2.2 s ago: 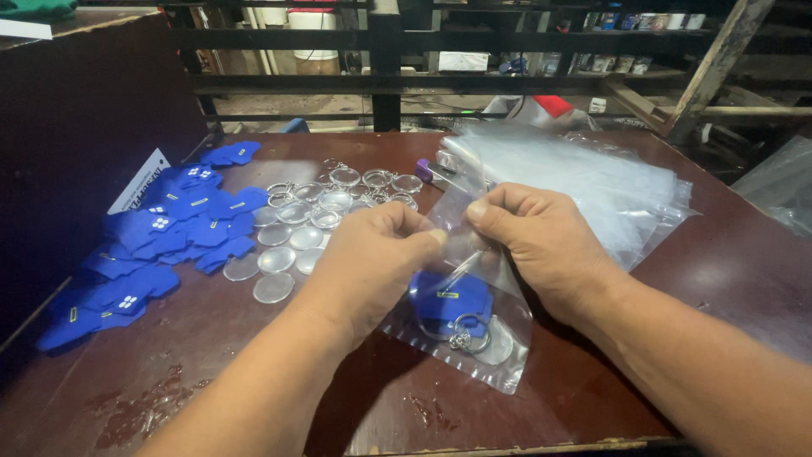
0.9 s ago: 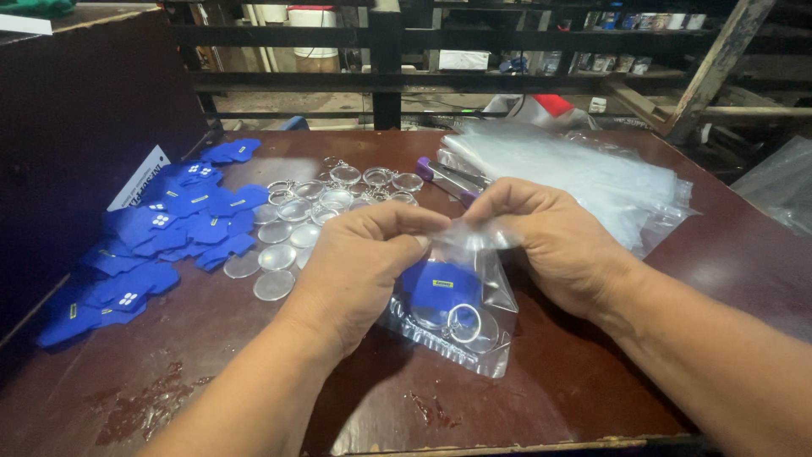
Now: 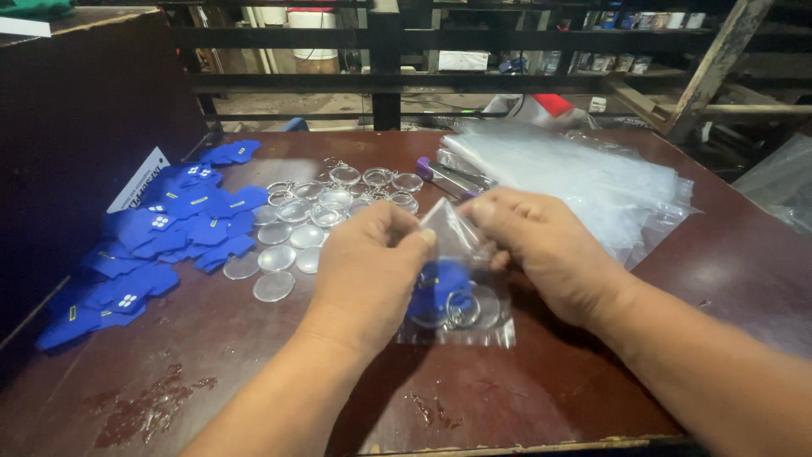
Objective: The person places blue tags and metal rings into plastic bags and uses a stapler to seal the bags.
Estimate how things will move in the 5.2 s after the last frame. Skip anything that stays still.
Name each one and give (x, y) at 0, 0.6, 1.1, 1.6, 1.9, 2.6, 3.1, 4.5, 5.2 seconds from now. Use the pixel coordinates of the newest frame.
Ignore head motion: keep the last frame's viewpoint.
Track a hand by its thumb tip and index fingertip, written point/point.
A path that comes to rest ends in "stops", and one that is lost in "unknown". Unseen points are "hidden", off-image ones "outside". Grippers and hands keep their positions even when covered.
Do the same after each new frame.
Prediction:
purple and metal stapler: (450, 179) (450, 179) (450, 179) (450, 179) (450, 179) (450, 179) (450, 179) (444, 201) (491, 148)
left hand: (426, 240)/(422, 248) (418, 227)/(414, 248) (425, 237)/(426, 247) (435, 247)/(448, 222) (428, 250)/(447, 236) (425, 249)/(431, 249) (407, 242)/(416, 234) (405, 244)/(417, 234) (419, 239)/(421, 238)
right hand: (472, 214)/(455, 232) (451, 239)/(457, 253) (460, 232)/(465, 248) (470, 245)/(460, 228) (473, 245)/(459, 235) (467, 253)/(458, 246) (433, 223)/(436, 234) (466, 224)/(455, 189) (493, 126)/(473, 139)

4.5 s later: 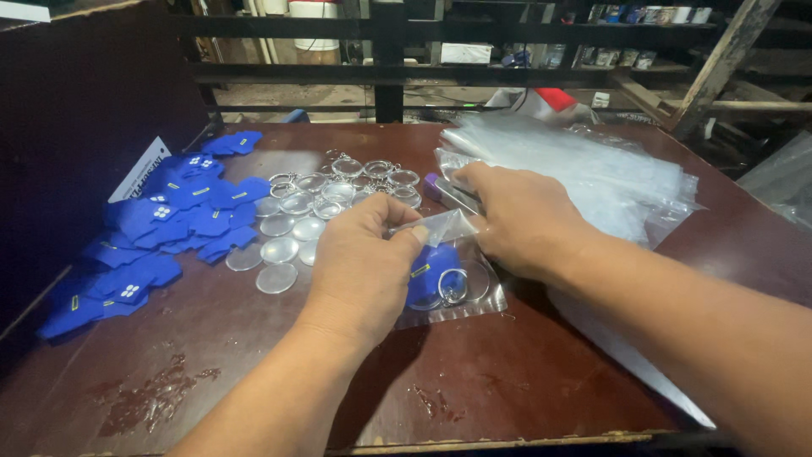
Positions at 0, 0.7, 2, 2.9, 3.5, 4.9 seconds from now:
clear plastic bag with blue tag and keyring: (449, 272) (454, 271) (453, 284) (444, 295) (458, 277) (470, 191)
purple and metal stapler: (453, 193) (504, 138) (457, 160) (446, 181) (487, 166) (481, 253)
left hand: (411, 237)/(423, 227) (425, 232)/(426, 230) (431, 238)/(431, 236) (439, 232)/(440, 235) (433, 230)/(431, 240) (400, 185)/(407, 199)
right hand: (471, 218)/(461, 182) (502, 118)/(481, 131) (470, 105)/(454, 147) (455, 124)/(445, 183) (495, 103)/(478, 161) (503, 186)/(507, 204)

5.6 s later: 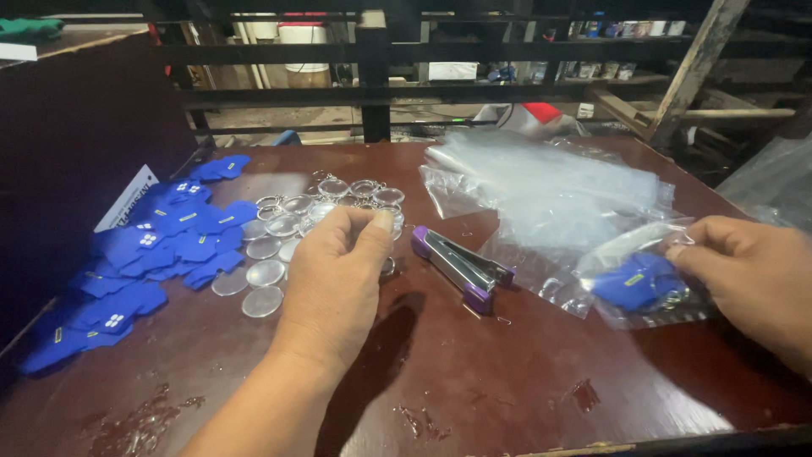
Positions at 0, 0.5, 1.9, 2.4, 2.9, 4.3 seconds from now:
clear plastic bag with blue tag and keyring: (641, 275) (666, 281) stops
left hand: (387, 215)/(396, 227) (388, 219)/(398, 233) (365, 212)/(376, 230) (371, 209)/(382, 233) (370, 211)/(383, 240) (393, 205)/(370, 274)
right hand: (674, 250)/(663, 267) (696, 255)/(708, 220) (718, 216)/(719, 172) unknown

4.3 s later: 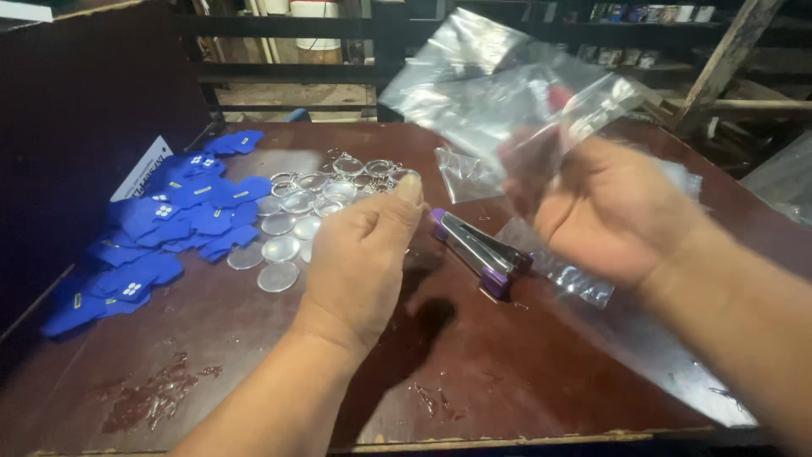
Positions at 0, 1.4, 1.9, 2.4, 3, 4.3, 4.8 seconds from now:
purple and metal stapler: (478, 251) (479, 241) (477, 179) (472, 175) (444, 159) (472, 153) (472, 153)
empty clear plastic bag: (507, 102) (400, 254) (419, 284) (407, 274) (414, 282) (429, 270) (443, 278)
clear round keychain with metal ring: hidden hidden hidden hidden hidden (505, 216) (477, 208)
left hand: (415, 182)/(390, 253) (326, 201)/(329, 196) (364, 214)/(374, 208) (348, 208)/(349, 194) (348, 221)/(350, 209) (376, 219)/(381, 213) (377, 228)/(388, 220)
right hand: (549, 126)/(530, 123) (483, 266)/(478, 239) (500, 194)/(495, 183) (483, 195)/(470, 183) (448, 226)/(441, 224) (502, 211)/(525, 199) (475, 201)/(488, 199)

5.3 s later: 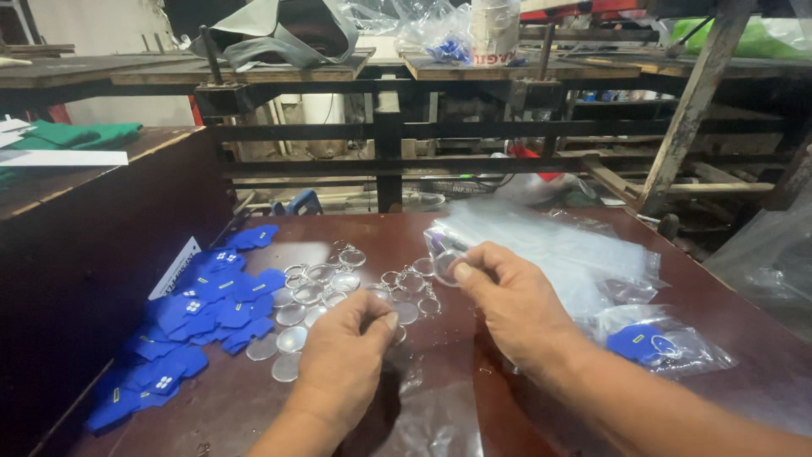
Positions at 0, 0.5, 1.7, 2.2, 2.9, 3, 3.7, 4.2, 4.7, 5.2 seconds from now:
empty clear plastic bag: (431, 387) (435, 373) (425, 373) (421, 375) (425, 364) (425, 366) (416, 371) stops
clear round keychain with metal ring: (448, 268) (436, 287) (475, 368) (474, 322) (501, 308) (493, 297) (415, 275) (419, 269) (419, 272) (416, 265)
left hand: (392, 320)/(394, 332) (390, 320)/(394, 327) (379, 313)/(385, 311) (369, 328)/(378, 306) (382, 314)/(388, 316) (384, 314)/(390, 314) (382, 308)/(388, 316) (384, 310)/(389, 321) (382, 309)/(388, 320) (385, 299)/(387, 326)
right hand: (458, 267)/(447, 278) (445, 285)/(434, 284) (477, 394)/(455, 343) (473, 331)/(478, 336) (502, 305)/(495, 301) (488, 293)/(492, 299) (415, 265)/(417, 272) (422, 259)/(424, 264) (416, 268)/(418, 269) (415, 260)/(420, 261)

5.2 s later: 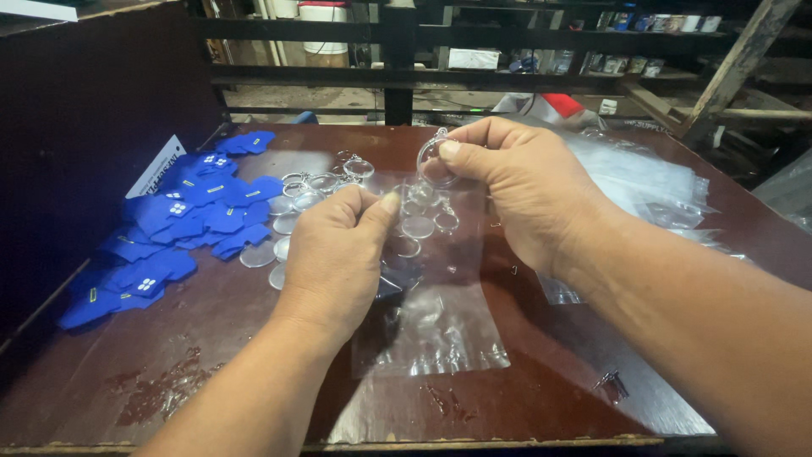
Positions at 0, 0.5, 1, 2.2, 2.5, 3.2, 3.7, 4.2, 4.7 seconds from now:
empty clear plastic bag: (429, 277) (430, 277) (430, 282) (427, 286) (427, 281) (422, 282) (428, 285) (431, 290) (433, 293)
clear round keychain with metal ring: (435, 161) (445, 156) (437, 178) (426, 262) (426, 262) (461, 240) (482, 193) (499, 202) (459, 158)
left hand: (397, 198)/(399, 229) (392, 202)/(397, 227) (388, 203)/(397, 199) (385, 217)/(393, 209) (375, 216)/(381, 203) (378, 210)/(383, 199) (383, 214)/(389, 212) stops
right hand: (437, 150)/(442, 152) (452, 139)/(452, 151) (442, 156)/(447, 164) (475, 159)/(475, 173) (448, 240)/(440, 234) (458, 245)/(467, 235) (487, 179)/(475, 194) (503, 190)/(493, 202) (459, 139)/(455, 154)

